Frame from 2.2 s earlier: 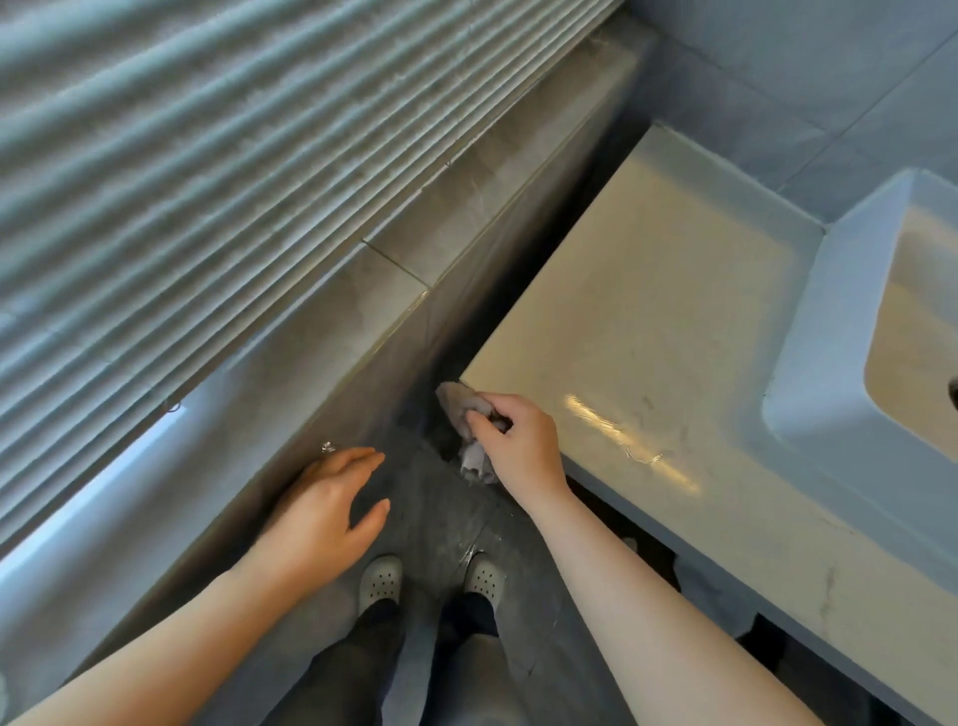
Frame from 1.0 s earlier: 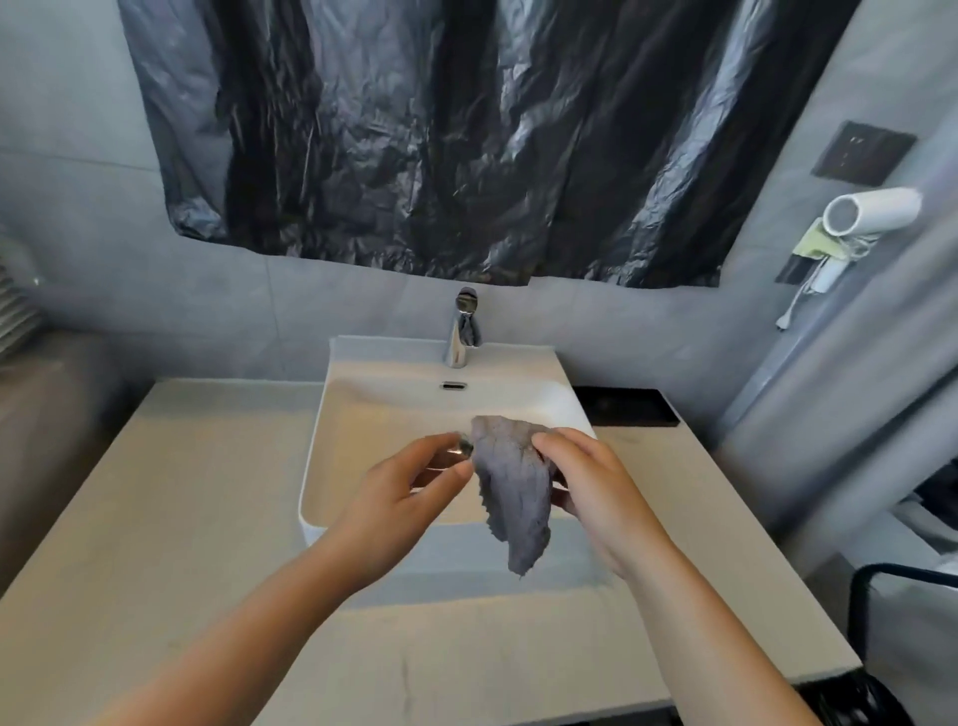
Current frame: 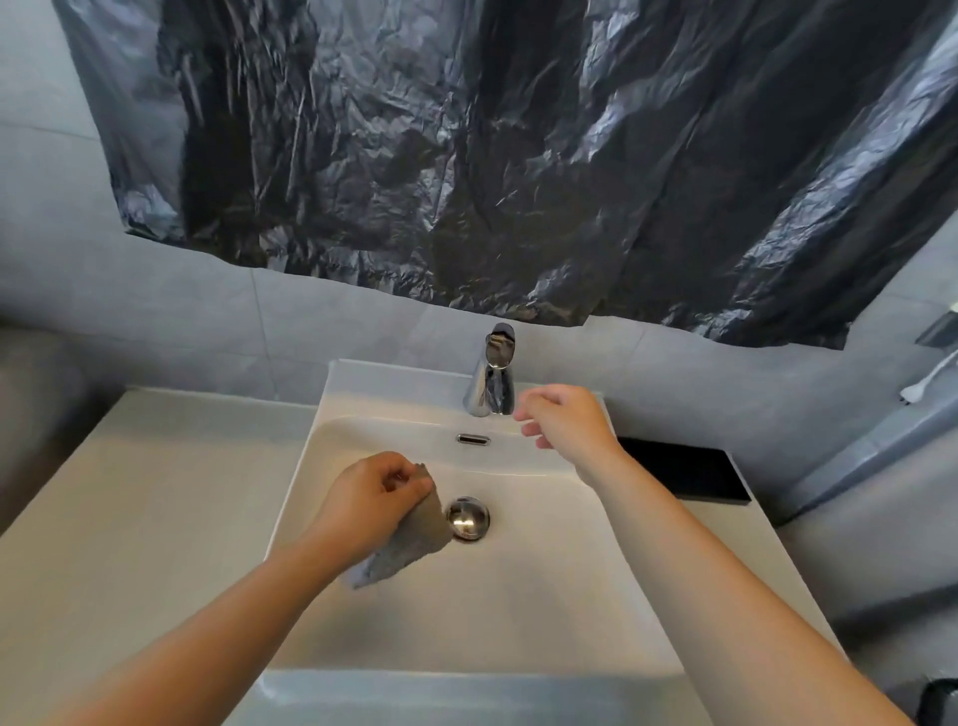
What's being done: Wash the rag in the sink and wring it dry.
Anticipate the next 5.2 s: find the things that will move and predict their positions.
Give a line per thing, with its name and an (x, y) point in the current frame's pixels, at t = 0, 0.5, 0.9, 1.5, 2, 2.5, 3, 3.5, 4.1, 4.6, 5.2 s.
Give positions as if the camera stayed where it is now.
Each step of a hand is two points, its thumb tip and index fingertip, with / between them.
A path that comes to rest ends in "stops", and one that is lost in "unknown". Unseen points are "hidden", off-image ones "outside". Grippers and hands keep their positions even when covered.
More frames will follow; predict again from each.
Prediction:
grey rag: (410, 534) (440, 507) (490, 490) (476, 488) (486, 489) (483, 472) (488, 486) (472, 482) (481, 482) (493, 460) (477, 474)
left hand: (428, 471)/(424, 485) (448, 446)/(446, 464) (479, 456)/(489, 469) (469, 455)/(477, 455) (482, 465)/(484, 466) (408, 447)/(417, 450) (454, 465)/(442, 459) (454, 454)/(467, 469) (465, 458)/(443, 439) (467, 440)/(482, 465) (457, 448)/(469, 449)
right hand: (526, 397)/(513, 400) (509, 330)/(498, 333) (523, 464)/(515, 477) (499, 458)/(494, 476) (502, 461)/(493, 466) (561, 450)/(544, 450) (538, 428)/(529, 431) (527, 434)/(514, 438) (507, 474)/(488, 494) (490, 435)/(485, 451) (491, 453)/(481, 454)

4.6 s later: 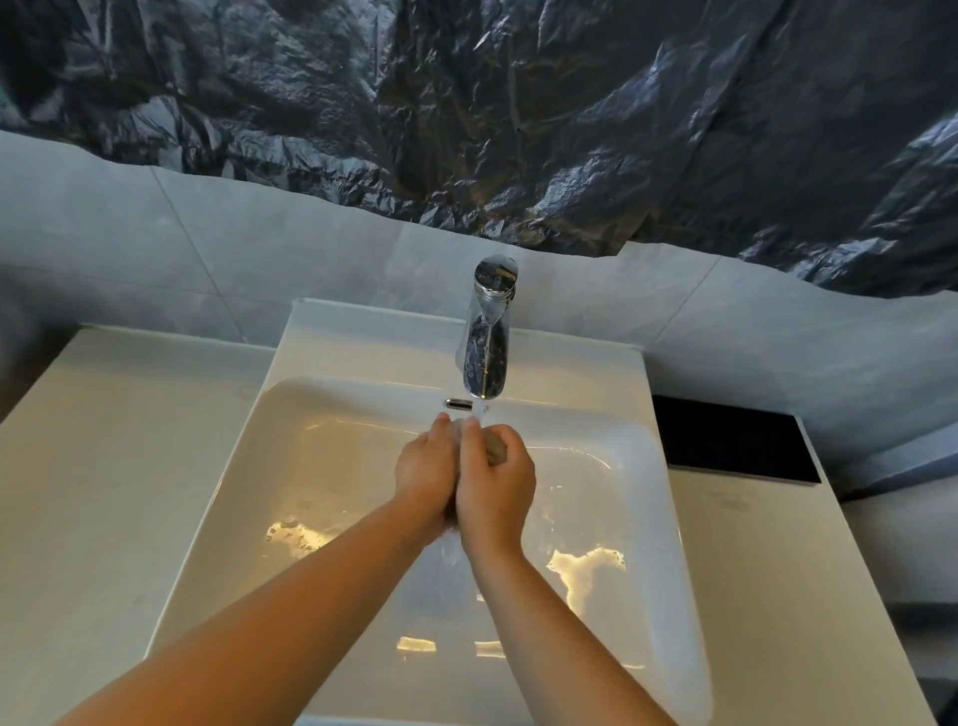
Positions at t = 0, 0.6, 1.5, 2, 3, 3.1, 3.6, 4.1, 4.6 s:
grey rag: (476, 446) (458, 459) (472, 473) (471, 485) (412, 488) (407, 490) (376, 496) (405, 541) (400, 509)
chrome faucet lever: (495, 275) (495, 275) (495, 275) (495, 275) (495, 275) (490, 274) (489, 298) stops
left hand: (447, 415)/(467, 446) (435, 424)/(452, 423) (438, 413)/(449, 437) (457, 429)/(482, 446) (423, 445)/(407, 469) (414, 454)/(404, 472) (382, 450)/(353, 482) (402, 519)/(364, 519) (418, 429)/(425, 422)
right hand: (470, 418)/(462, 439) (477, 434)/(465, 433) (509, 426)/(490, 445) (487, 433)/(470, 455) (525, 327)/(535, 275) (494, 313)/(508, 252) (487, 355)/(486, 318) (464, 506)/(456, 519) (498, 485)/(486, 476)

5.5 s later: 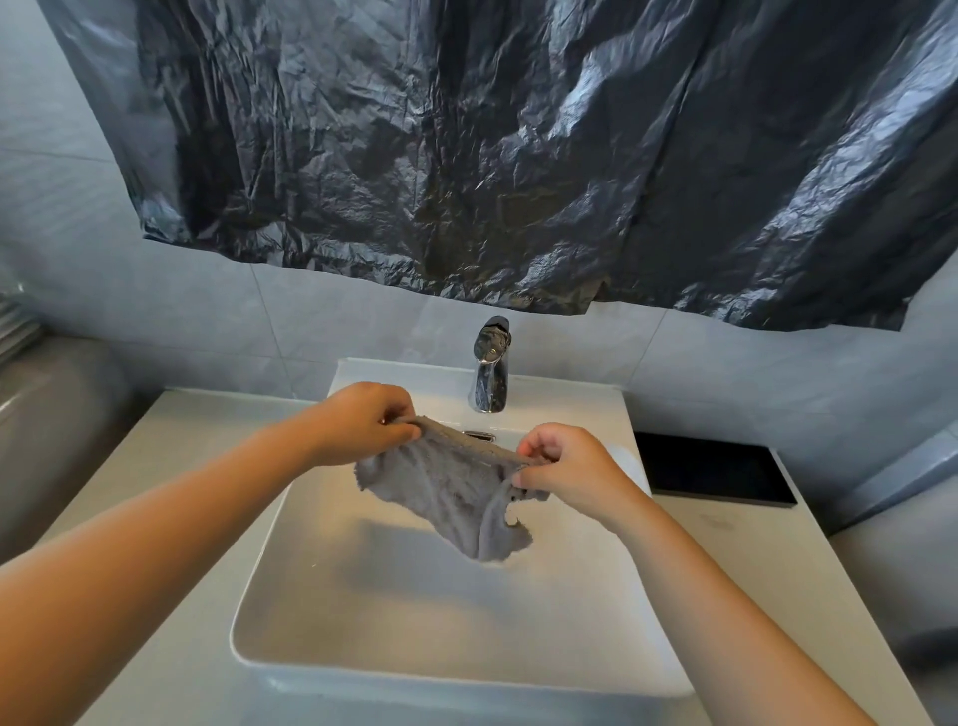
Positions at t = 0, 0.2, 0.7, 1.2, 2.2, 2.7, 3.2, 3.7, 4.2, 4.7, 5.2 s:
grey rag: (452, 486) (443, 505) (442, 495) (459, 484) (430, 498) (441, 477) (466, 458) (453, 462) (461, 446) (446, 457) (475, 424)
left hand: (421, 428)/(409, 434) (414, 434)/(407, 419) (373, 446)/(358, 431) (448, 407)/(452, 393) (434, 418)/(460, 412) (396, 401)/(426, 392) (416, 392)/(432, 386) (473, 410)/(467, 387) (450, 369)/(458, 356) (399, 406)/(407, 405) (427, 446)/(442, 405)
right hand: (515, 480)/(519, 462) (531, 466)/(530, 447) (565, 450)/(568, 462) (524, 441)/(499, 433) (471, 483)/(485, 474) (510, 438)/(508, 433) (522, 411)/(522, 427) (490, 394)/(475, 404) (489, 449)/(488, 416) (444, 452)/(452, 450) (476, 392)/(490, 332)

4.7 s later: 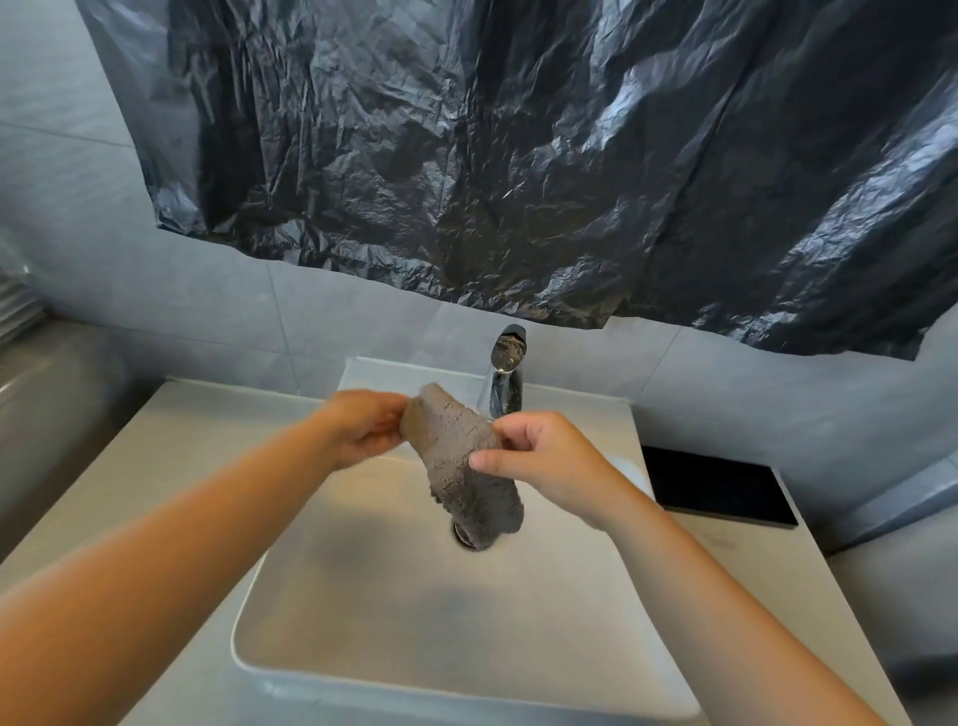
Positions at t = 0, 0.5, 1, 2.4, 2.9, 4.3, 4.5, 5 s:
grey rag: (463, 467) (499, 437) (496, 405) (537, 465) (546, 478) (550, 445) (557, 444) (552, 483)
left hand: (414, 411)/(423, 411) (445, 456)/(460, 413) (528, 452)/(500, 413) (562, 492)/(544, 508) (539, 491)/(522, 462) (544, 445)/(533, 451) (559, 442)/(562, 470) (553, 528)/(529, 519)
right hand: (466, 464)/(472, 461) (502, 405)/(518, 344) (507, 345)/(526, 308) (577, 425)/(559, 446) (554, 452)/(549, 476) (594, 426)/(578, 423) (588, 468)/(591, 418) (580, 435)/(579, 477)

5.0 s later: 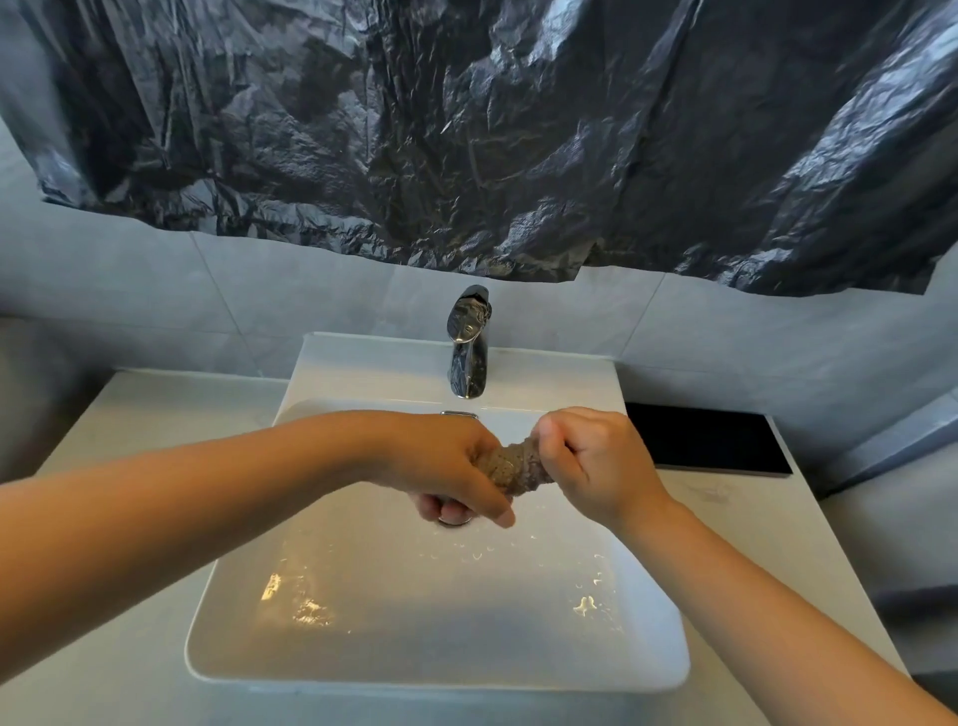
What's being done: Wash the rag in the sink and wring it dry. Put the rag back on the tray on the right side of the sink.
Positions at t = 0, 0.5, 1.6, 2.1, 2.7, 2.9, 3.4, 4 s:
grey rag: (512, 467) (510, 457) (496, 480) (488, 492) (492, 491) (483, 471) (468, 515) (537, 577)
left hand: (512, 519)/(488, 507) (498, 462)/(488, 448) (475, 481)/(478, 461) (468, 488)/(482, 465) (469, 491)/(479, 469) (482, 497)/(472, 471) (442, 488)/(455, 505) (484, 520)/(506, 548)
right hand: (540, 412)/(545, 455) (522, 428)/(533, 463) (498, 478)/(508, 505) (479, 492)/(495, 518) (502, 490)/(495, 517) (509, 445)/(516, 482) (519, 503)/(527, 480) (592, 535)/(581, 511)

